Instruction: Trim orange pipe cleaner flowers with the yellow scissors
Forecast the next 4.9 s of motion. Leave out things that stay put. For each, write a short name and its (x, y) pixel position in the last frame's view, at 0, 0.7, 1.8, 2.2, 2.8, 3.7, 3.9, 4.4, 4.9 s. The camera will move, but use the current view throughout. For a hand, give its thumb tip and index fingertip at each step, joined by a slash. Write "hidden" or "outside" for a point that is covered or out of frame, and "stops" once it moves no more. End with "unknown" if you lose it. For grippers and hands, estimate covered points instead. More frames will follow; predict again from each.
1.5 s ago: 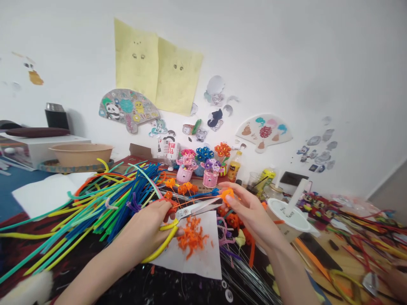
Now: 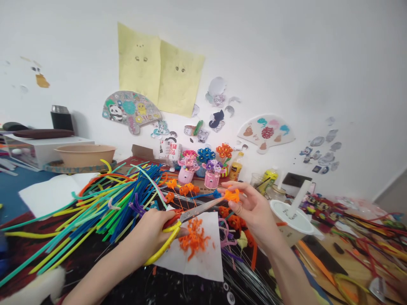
yellow and red handled scissors: (180, 219) (181, 216) (182, 219) (181, 220) (181, 217) (170, 209) (172, 210) (174, 214) (174, 215)
left hand: (185, 231)/(168, 235) (182, 229)/(172, 228) (185, 230)/(170, 235) (185, 232)/(170, 237) (183, 232)/(170, 235) (176, 221)/(158, 220) (178, 221)/(158, 222) (179, 223)/(161, 224) (180, 226)/(161, 226)

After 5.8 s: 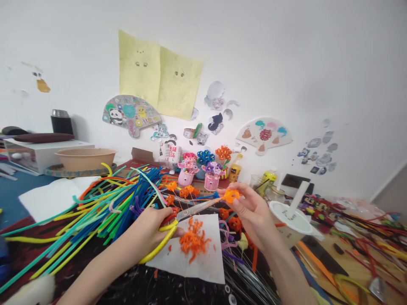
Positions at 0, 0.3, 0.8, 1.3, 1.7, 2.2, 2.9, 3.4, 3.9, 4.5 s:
yellow and red handled scissors: (177, 218) (178, 218) (179, 216) (171, 221) (173, 218) (176, 221) (179, 209) (178, 206) (173, 204) (179, 210)
orange pipe cleaner flower with thin stem: (231, 196) (231, 196) (230, 195) (246, 188) (246, 188) (242, 192) (234, 200) (230, 204) (232, 199) (230, 194)
left hand: (182, 230)/(166, 232) (181, 230)/(171, 232) (181, 226)/(169, 233) (168, 234)/(165, 219) (161, 221)/(171, 208) (161, 216)/(168, 210) (174, 217)/(172, 211) (171, 210)/(167, 206) (165, 205)/(164, 202) (170, 211)/(168, 210)
right hand: (235, 200)/(232, 190) (234, 198)/(233, 191) (232, 198)/(233, 190) (249, 189)/(252, 183) (248, 193)/(257, 179) (245, 198)/(269, 177) (235, 205)/(253, 182) (231, 206)/(244, 185) (233, 203)/(247, 180) (232, 198)/(241, 182)

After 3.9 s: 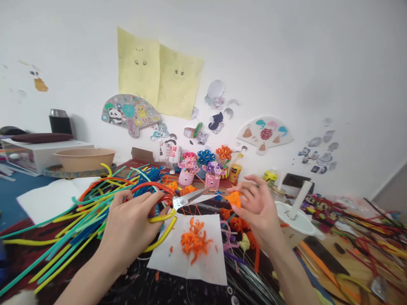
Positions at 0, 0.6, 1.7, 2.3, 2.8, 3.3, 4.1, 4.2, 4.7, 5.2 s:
yellow and red handled scissors: (174, 205) (180, 211) (176, 205) (177, 212) (167, 215) (171, 229) (148, 240) stops
orange pipe cleaner flower with thin stem: (234, 199) (233, 195) (239, 194) (253, 191) (251, 194) (242, 196) (220, 203) (212, 206) (197, 211) (214, 183)
left hand: (167, 206)/(165, 203) (171, 212)/(169, 211) (166, 206)/(164, 205) (167, 215)/(167, 209) (158, 221)/(152, 223) (161, 239)/(162, 232) (177, 213)/(177, 210) (184, 216)/(186, 213) (194, 222)/(189, 228) (207, 189)/(206, 197)
right hand: (236, 203)/(249, 180) (234, 199)/(243, 182) (240, 196)/(247, 181) (254, 186)/(255, 178) (254, 186)/(251, 180) (246, 188)/(244, 183) (223, 198)/(222, 191) (215, 205)/(215, 195) (203, 216)/(207, 197) (209, 188)/(205, 187)

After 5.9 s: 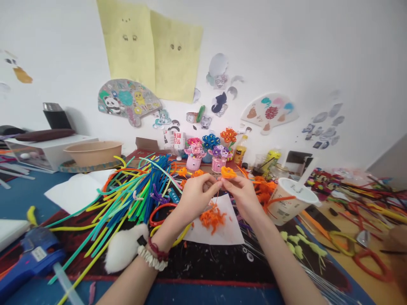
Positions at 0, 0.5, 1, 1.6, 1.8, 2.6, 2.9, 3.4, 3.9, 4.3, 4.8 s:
orange pipe cleaner flower with thin stem: (228, 174) (229, 171) (228, 171) (220, 158) (209, 161) (199, 171) stops
orange pipe cleaner flower with fuzzy stem: hidden hidden hidden hidden hidden hidden hidden (234, 178) (240, 172) (220, 184) (216, 189)
left hand: (223, 184)/(221, 193) (223, 194)/(223, 197) (223, 196)/(224, 204) (204, 181)/(207, 186) (197, 180)/(201, 185) (198, 180)/(201, 184) (199, 180)/(201, 186) (201, 181)/(203, 187) (218, 180)/(219, 189) (208, 174)/(206, 184) (206, 175)/(208, 178)
right hand: (222, 181)/(220, 179) (223, 180)/(222, 179) (223, 180)/(226, 187) (215, 168)/(217, 172) (210, 164)/(211, 162) (237, 179)/(237, 179) (248, 191)/(236, 186) (242, 181)/(237, 180) (231, 175)/(231, 174) (220, 193)/(216, 177) (223, 186)/(212, 182)

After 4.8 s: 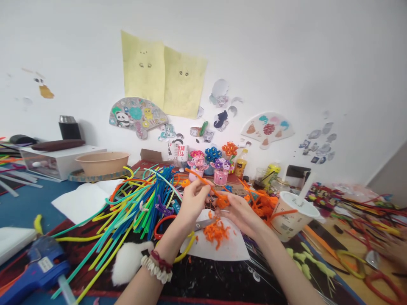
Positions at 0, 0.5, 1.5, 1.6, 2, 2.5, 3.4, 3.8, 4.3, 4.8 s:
orange pipe cleaner flower with fuzzy stem: (221, 201) (219, 199) (219, 203) (220, 205) (220, 209) (220, 215) (212, 218) (212, 217) (223, 195) (238, 187)
left hand: (212, 186)/(213, 189) (214, 186)/(213, 194) (212, 186)/(210, 198) (212, 187)/(210, 199) (213, 188)/(208, 199) (208, 186)/(204, 194) (202, 180)/(198, 183) (200, 176)/(200, 183) (188, 228)/(190, 231) (184, 234)/(183, 235)
right hand: (228, 197)/(216, 194) (218, 202)/(214, 193) (220, 212)/(219, 198) (221, 212)/(219, 199) (222, 219)/(219, 204) (226, 229)/(220, 210) (217, 229)/(211, 206) (216, 233)/(213, 209) (224, 202)/(222, 187) (238, 191)/(241, 182)

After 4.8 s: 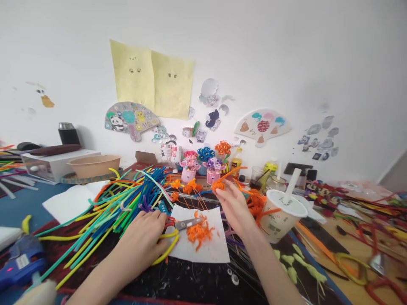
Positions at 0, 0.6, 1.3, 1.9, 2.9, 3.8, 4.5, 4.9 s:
yellow and red handled scissors: (176, 226) (165, 219) (171, 203) (175, 208) (177, 211) (177, 213) stops
orange pipe cleaner flower with fuzzy stem: (219, 186) (220, 187) (208, 189) (197, 200) (199, 200) (198, 201) stops
left hand: (163, 235)/(163, 236) (155, 229)/(154, 215) (174, 212)/(166, 206) (172, 219)/(170, 211) (175, 221)/(173, 216) (175, 221)/(172, 220) (175, 222)/(171, 225) (175, 224)/(172, 227)
right hand: (218, 190)/(222, 182) (219, 191)/(222, 182) (206, 194)/(210, 186) (193, 207)/(196, 198) (195, 207)/(199, 196) (193, 208)/(199, 198) stops

